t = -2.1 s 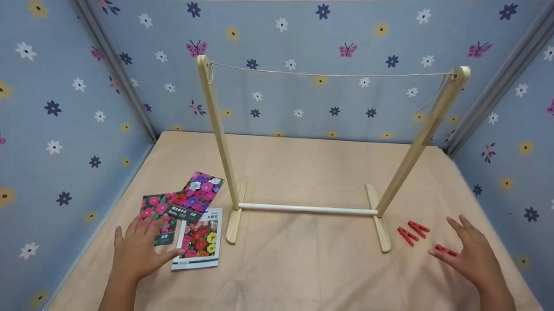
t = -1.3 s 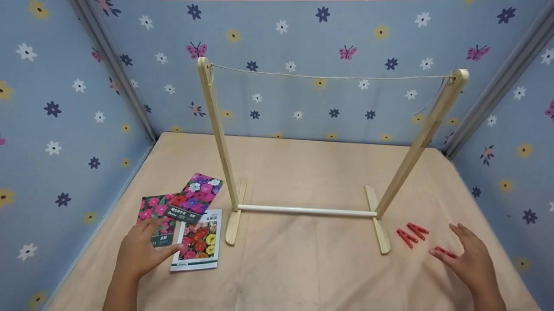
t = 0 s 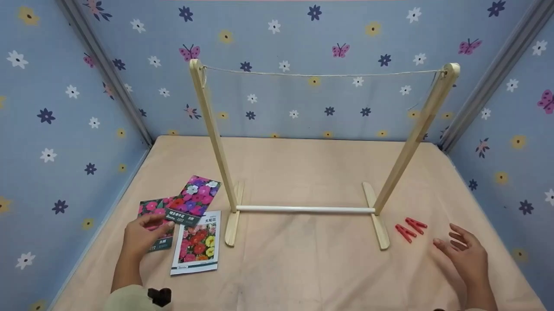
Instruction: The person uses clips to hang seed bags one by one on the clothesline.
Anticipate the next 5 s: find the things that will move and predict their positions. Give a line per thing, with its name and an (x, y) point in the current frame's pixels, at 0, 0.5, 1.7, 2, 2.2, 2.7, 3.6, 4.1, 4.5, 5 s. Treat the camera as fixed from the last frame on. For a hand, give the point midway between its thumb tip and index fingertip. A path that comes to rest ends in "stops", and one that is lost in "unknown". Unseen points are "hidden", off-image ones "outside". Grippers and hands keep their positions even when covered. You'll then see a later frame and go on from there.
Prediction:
purple and pink flower seed bag: (194, 200) (194, 200) (194, 200) (192, 201) (192, 200) (189, 199) (185, 199) (178, 192) (170, 186) (170, 184)
red plastic clip: (444, 245) (444, 245) (444, 245) (444, 245) (444, 245) (444, 249) (444, 249) (448, 246) (451, 241) (441, 229)
left hand: (164, 214) (163, 211) (162, 208) (166, 208) (168, 209) (169, 210) (162, 208) (154, 201) (147, 199) (148, 199)
right hand: (435, 226) (442, 233) (438, 241) (439, 241) (439, 241) (441, 243) (444, 246) (451, 243) (449, 237) (438, 225)

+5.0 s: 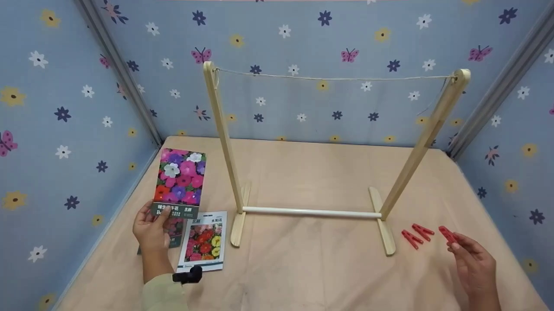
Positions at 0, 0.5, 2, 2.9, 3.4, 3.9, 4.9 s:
purple and pink flower seed bag: (179, 183) (184, 183) (235, 176) (247, 156) (254, 142) (258, 132) (261, 125)
red plastic clip: (448, 236) (427, 228) (385, 202) (354, 168) (345, 139) (330, 109) (282, 72)
left hand: (157, 197) (166, 199) (215, 189) (227, 172) (231, 161) (235, 155) (239, 146)
right hand: (446, 232) (424, 224) (385, 199) (359, 167) (350, 136) (335, 105) (287, 66)

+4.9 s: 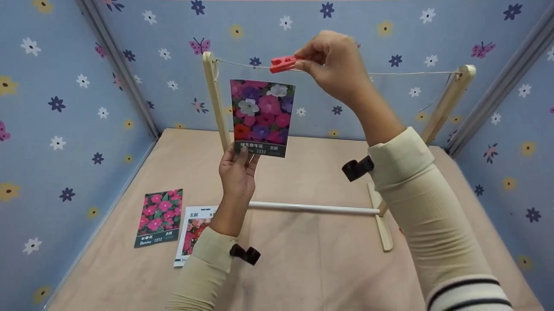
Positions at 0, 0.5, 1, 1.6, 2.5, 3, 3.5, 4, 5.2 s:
red plastic clip: (284, 64) (276, 65) (272, 72) stops
left hand: (237, 139) (238, 137) (239, 134) (238, 133) (245, 141) (252, 154) (250, 160) (245, 170) (218, 194)
right hand: (289, 59) (280, 56) (274, 60) (270, 67) (278, 60) (295, 79) (309, 109) (329, 146) (394, 191)

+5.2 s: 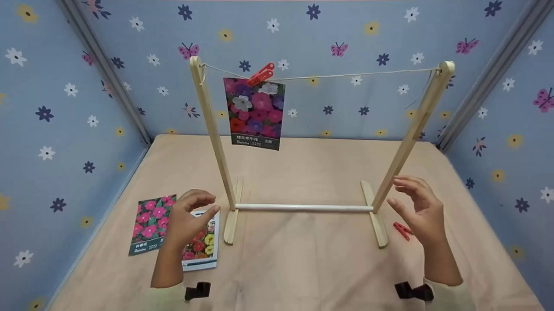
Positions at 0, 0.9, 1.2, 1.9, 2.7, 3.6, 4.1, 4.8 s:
left hand: (213, 198) (170, 210) (158, 217) (141, 225) (126, 231) (134, 234) stops
right hand: (386, 188) (431, 202) (432, 208) (425, 219) (418, 220) (413, 221) (413, 221) (420, 220)

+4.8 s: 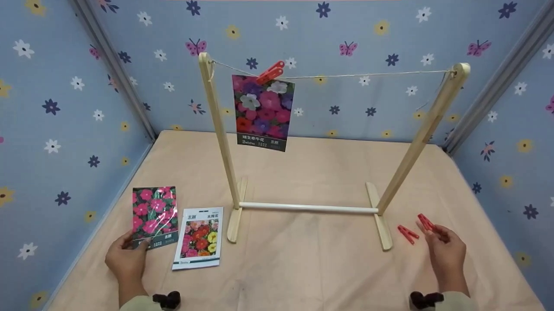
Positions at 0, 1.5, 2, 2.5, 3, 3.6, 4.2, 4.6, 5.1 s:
green seed bag with pink flowers: (155, 217) (148, 212) (176, 211) (196, 210) (218, 208) (234, 204) (253, 197) (263, 194) (276, 189)
red plastic clip: (427, 224) (427, 223) (426, 219) (425, 214) (423, 209) (418, 207) (411, 199) (405, 194) (395, 186)
left hand: (133, 230) (132, 226) (155, 222) (174, 221) (191, 217) (205, 212) (221, 205) (234, 202) (245, 197)
right hand: (425, 224) (426, 224) (425, 220) (424, 216) (420, 211) (416, 208) (409, 201) (403, 196) (397, 187)

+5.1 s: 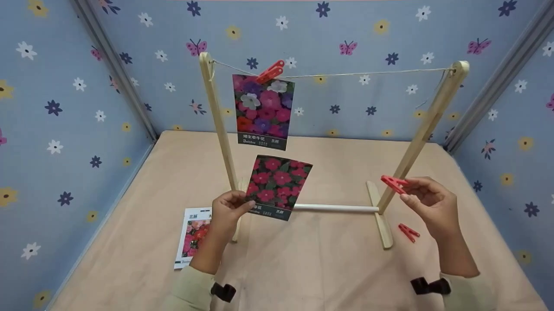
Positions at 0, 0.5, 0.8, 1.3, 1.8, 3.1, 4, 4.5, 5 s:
green seed bag with pink flowers: (277, 187) (292, 179) (298, 169) (308, 157) (318, 139) (328, 125) stops
red plastic clip: (395, 184) (388, 175) (385, 169) (385, 150) (379, 109) (350, 76) (348, 85) stops
left hand: (246, 196) (261, 188) (267, 179) (276, 168) (286, 153) (296, 141) stops
right hand: (397, 185) (392, 176) (390, 169) (391, 148) (385, 108) (356, 67) (352, 78) stops

